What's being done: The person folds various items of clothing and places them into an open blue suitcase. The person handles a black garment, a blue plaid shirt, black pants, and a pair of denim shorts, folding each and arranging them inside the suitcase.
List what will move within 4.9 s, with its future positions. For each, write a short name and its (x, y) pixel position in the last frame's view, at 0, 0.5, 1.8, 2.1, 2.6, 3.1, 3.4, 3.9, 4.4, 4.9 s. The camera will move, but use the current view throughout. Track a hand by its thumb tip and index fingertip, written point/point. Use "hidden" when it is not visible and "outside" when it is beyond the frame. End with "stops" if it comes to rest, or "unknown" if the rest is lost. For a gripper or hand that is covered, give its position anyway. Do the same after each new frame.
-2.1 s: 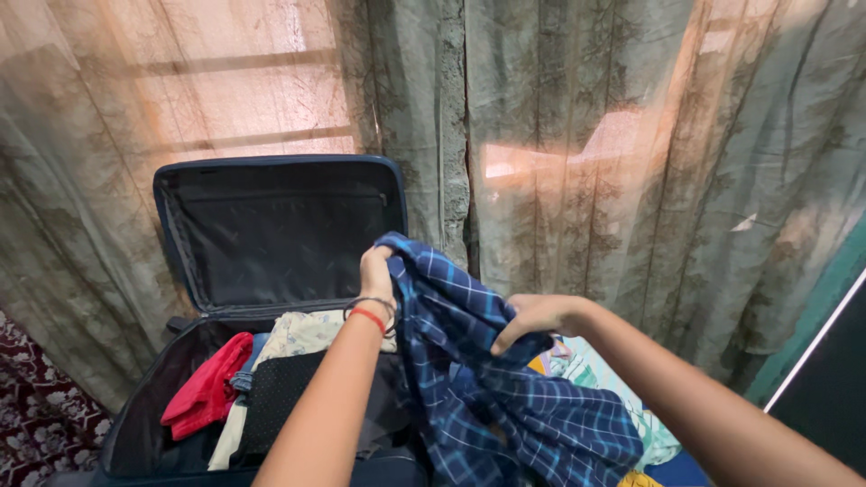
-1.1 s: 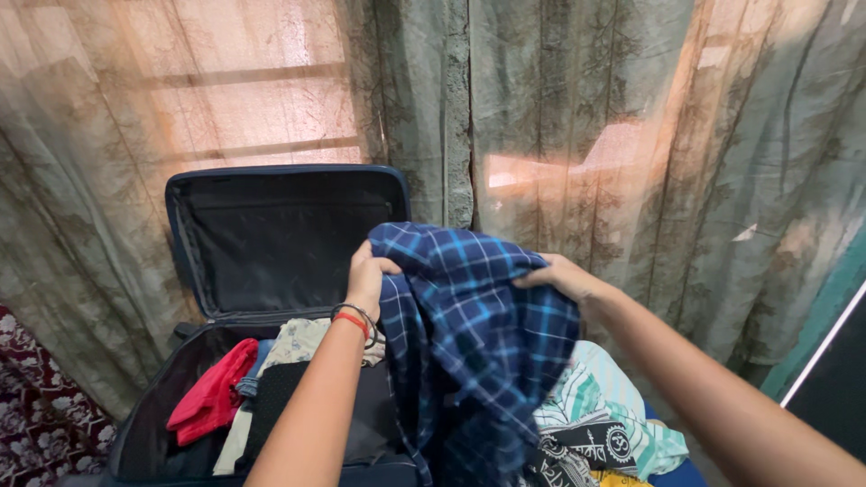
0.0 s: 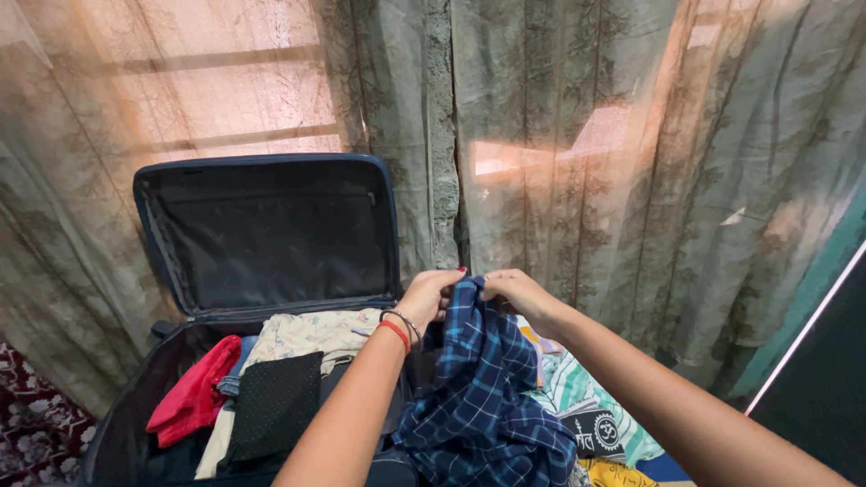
blue plaid shirt: (474, 390) (472, 378) (495, 332) (509, 329) (486, 338) (480, 335) (482, 334) (456, 347) (450, 310) (440, 333)
left hand: (463, 270)/(463, 284) (447, 267)/(453, 274) (454, 295)/(460, 294) (447, 322)/(452, 317) (431, 309)/(426, 309) (424, 281)/(422, 289) (435, 256)/(437, 270) (400, 238)/(408, 248) (356, 226)/(358, 240) (331, 230)/(337, 238)
right hand: (482, 291)/(481, 296) (477, 277)/(482, 281) (528, 238)/(515, 241) (550, 225)/(544, 219) (550, 242)/(546, 242) (542, 234)/(536, 233) (484, 238)/(480, 239) (461, 306)/(469, 274) (547, 249)/(541, 223) (524, 357)/(507, 338)

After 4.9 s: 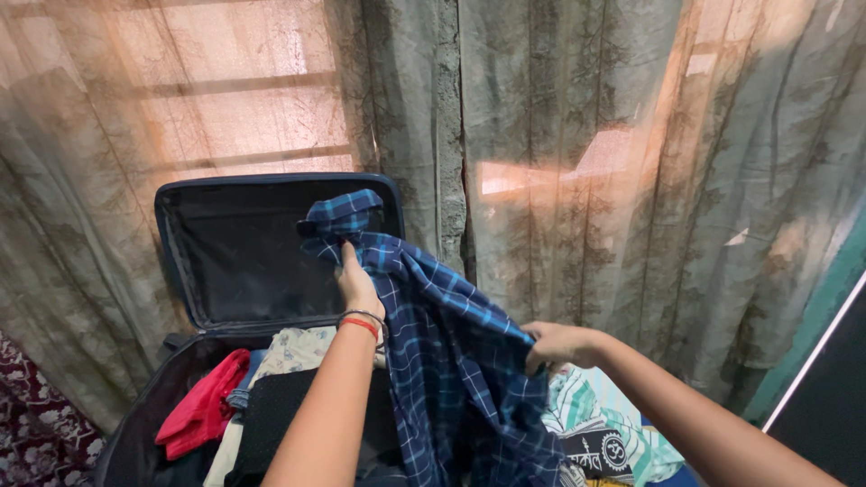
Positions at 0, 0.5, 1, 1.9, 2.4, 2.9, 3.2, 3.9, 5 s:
blue plaid shirt: (447, 345) (441, 334) (435, 328) (469, 354) (465, 353) (471, 322) (457, 336) (443, 341) (464, 344)
left hand: (343, 242)/(348, 250) (348, 254)/(370, 254) (380, 254)/(393, 249) (428, 271)/(438, 277) (435, 263)/(448, 265) (419, 255)/(422, 262) (403, 254)/(408, 258) (392, 258)/(412, 260) (396, 236)/(417, 244)
right hand: (530, 371)/(513, 352) (503, 345)/(490, 319) (469, 374)/(459, 348) (479, 327)/(470, 314) (452, 322)/(471, 308) (505, 259)/(502, 243) (478, 322)/(450, 261) (462, 278)/(457, 283) (477, 252)/(470, 249)

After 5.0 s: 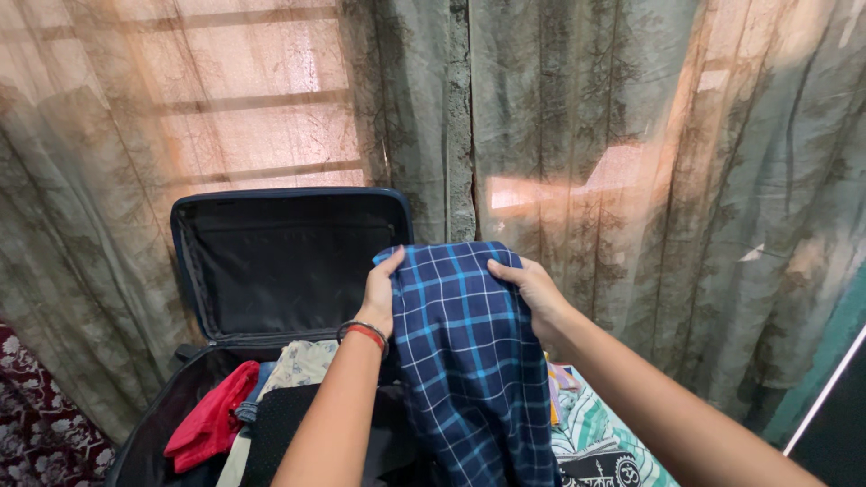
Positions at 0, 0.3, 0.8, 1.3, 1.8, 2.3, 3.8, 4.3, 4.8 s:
blue plaid shirt: (474, 358) (480, 369) (478, 370) (470, 376) (455, 365) (464, 377) (494, 354) (488, 373) (468, 344)
left hand: (406, 248)/(427, 256) (431, 279)/(441, 283) (415, 255)/(431, 255) (388, 250)/(418, 249) (374, 248)/(402, 258) (412, 253)/(445, 276) (412, 276)/(408, 271) (452, 302)/(447, 299) (423, 289)/(429, 298)
right hand: (488, 265)/(480, 262) (488, 305)/(481, 275) (464, 334)/(489, 323) (470, 341)/(474, 338) (496, 285)/(492, 306) (488, 291)/(475, 299) (489, 291)/(482, 280) (499, 276)/(508, 273) (465, 357)/(481, 350)

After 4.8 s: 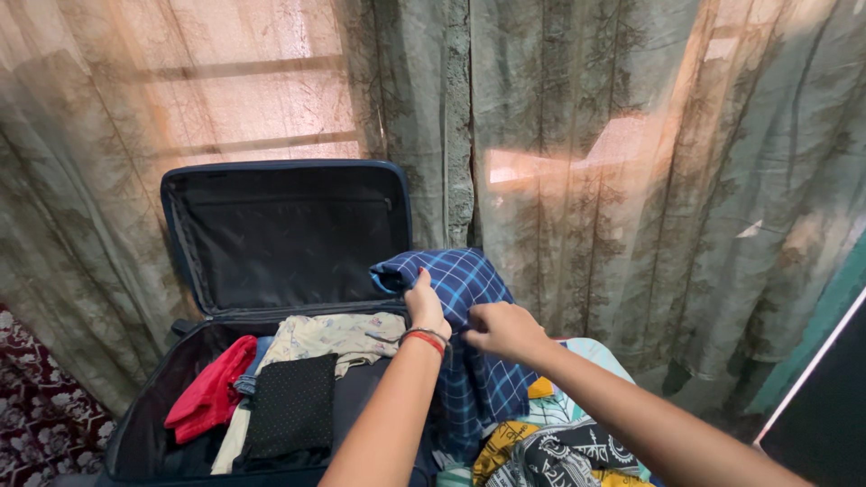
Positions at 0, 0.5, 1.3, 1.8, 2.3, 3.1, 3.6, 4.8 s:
blue plaid shirt: (467, 325) (457, 316) (490, 351) (458, 376) (497, 370) (487, 304) (488, 311) (326, 353)
left hand: (421, 270)/(427, 278) (403, 267)/(418, 268) (449, 289)/(451, 295) (457, 312)/(460, 297) (459, 299)/(444, 294) (461, 292)/(464, 285) (460, 301)/(463, 287) (290, 316)/(299, 316)
right hand: (464, 338)/(480, 331) (466, 326)/(465, 324) (502, 300)/(493, 300) (485, 340)/(497, 262) (494, 335)/(498, 289) (488, 383)/(493, 337) (510, 326)/(496, 323) (379, 310)/(384, 309)

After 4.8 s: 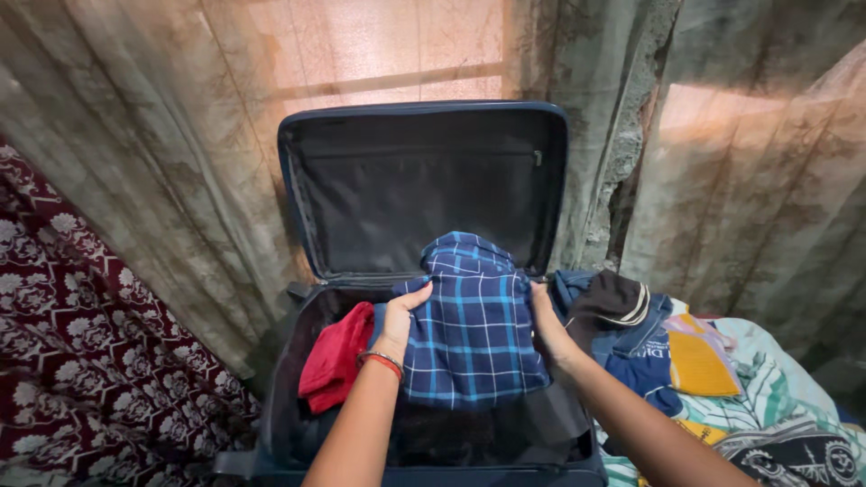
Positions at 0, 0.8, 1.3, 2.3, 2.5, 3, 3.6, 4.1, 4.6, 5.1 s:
blue plaid shirt: (467, 327) (409, 352) (379, 392) (367, 394) (372, 397) (371, 393) (370, 393) (340, 400) stops
left hand: (428, 284)/(435, 284) (368, 302)/(376, 302) (345, 350)/(349, 365) (398, 376)/(382, 333) (402, 379)/(383, 338) (402, 377)/(383, 336) (400, 359)/(385, 341) (480, 322)/(485, 323) (578, 328)/(564, 310) (577, 329)/(561, 319)
right hand: (533, 285)/(525, 281) (476, 289)/(442, 317) (394, 369)/(422, 369) (381, 401)/(396, 352) (383, 406)/(395, 353) (381, 403)/(393, 350) (400, 404)/(401, 357) (504, 359)/(501, 360) (604, 362)/(603, 349) (615, 361)/(611, 319)

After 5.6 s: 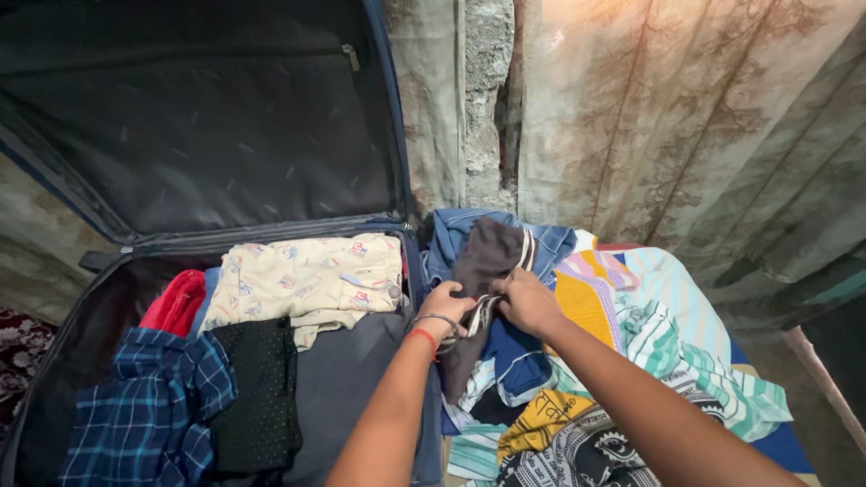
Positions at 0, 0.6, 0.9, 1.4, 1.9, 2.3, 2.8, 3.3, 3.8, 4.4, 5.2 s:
black pants with white side stripes: (482, 284) (471, 352) (476, 355) (471, 343) (454, 321) (433, 299) (452, 332) (501, 347) (511, 313) (513, 381) (496, 372)
left hand: (475, 302)/(461, 287) (463, 275)/(459, 300) (456, 272)/(469, 302) (462, 269)/(462, 287) (446, 258)/(434, 274) (354, 227)/(360, 202) (350, 223)/(363, 219) (373, 234)/(384, 229) (390, 199)/(405, 216) (453, 194)/(476, 202) (400, 231)/(439, 236)
right hand: (500, 306)/(493, 289) (488, 305)/(483, 300) (479, 296)/(475, 298) (477, 261)/(482, 282) (459, 237)/(453, 251) (505, 190)/(482, 183) (534, 218)/(514, 214) (580, 193)/(567, 205) (565, 185)/(561, 192) (484, 200)/(461, 218) (513, 280)/(493, 253)

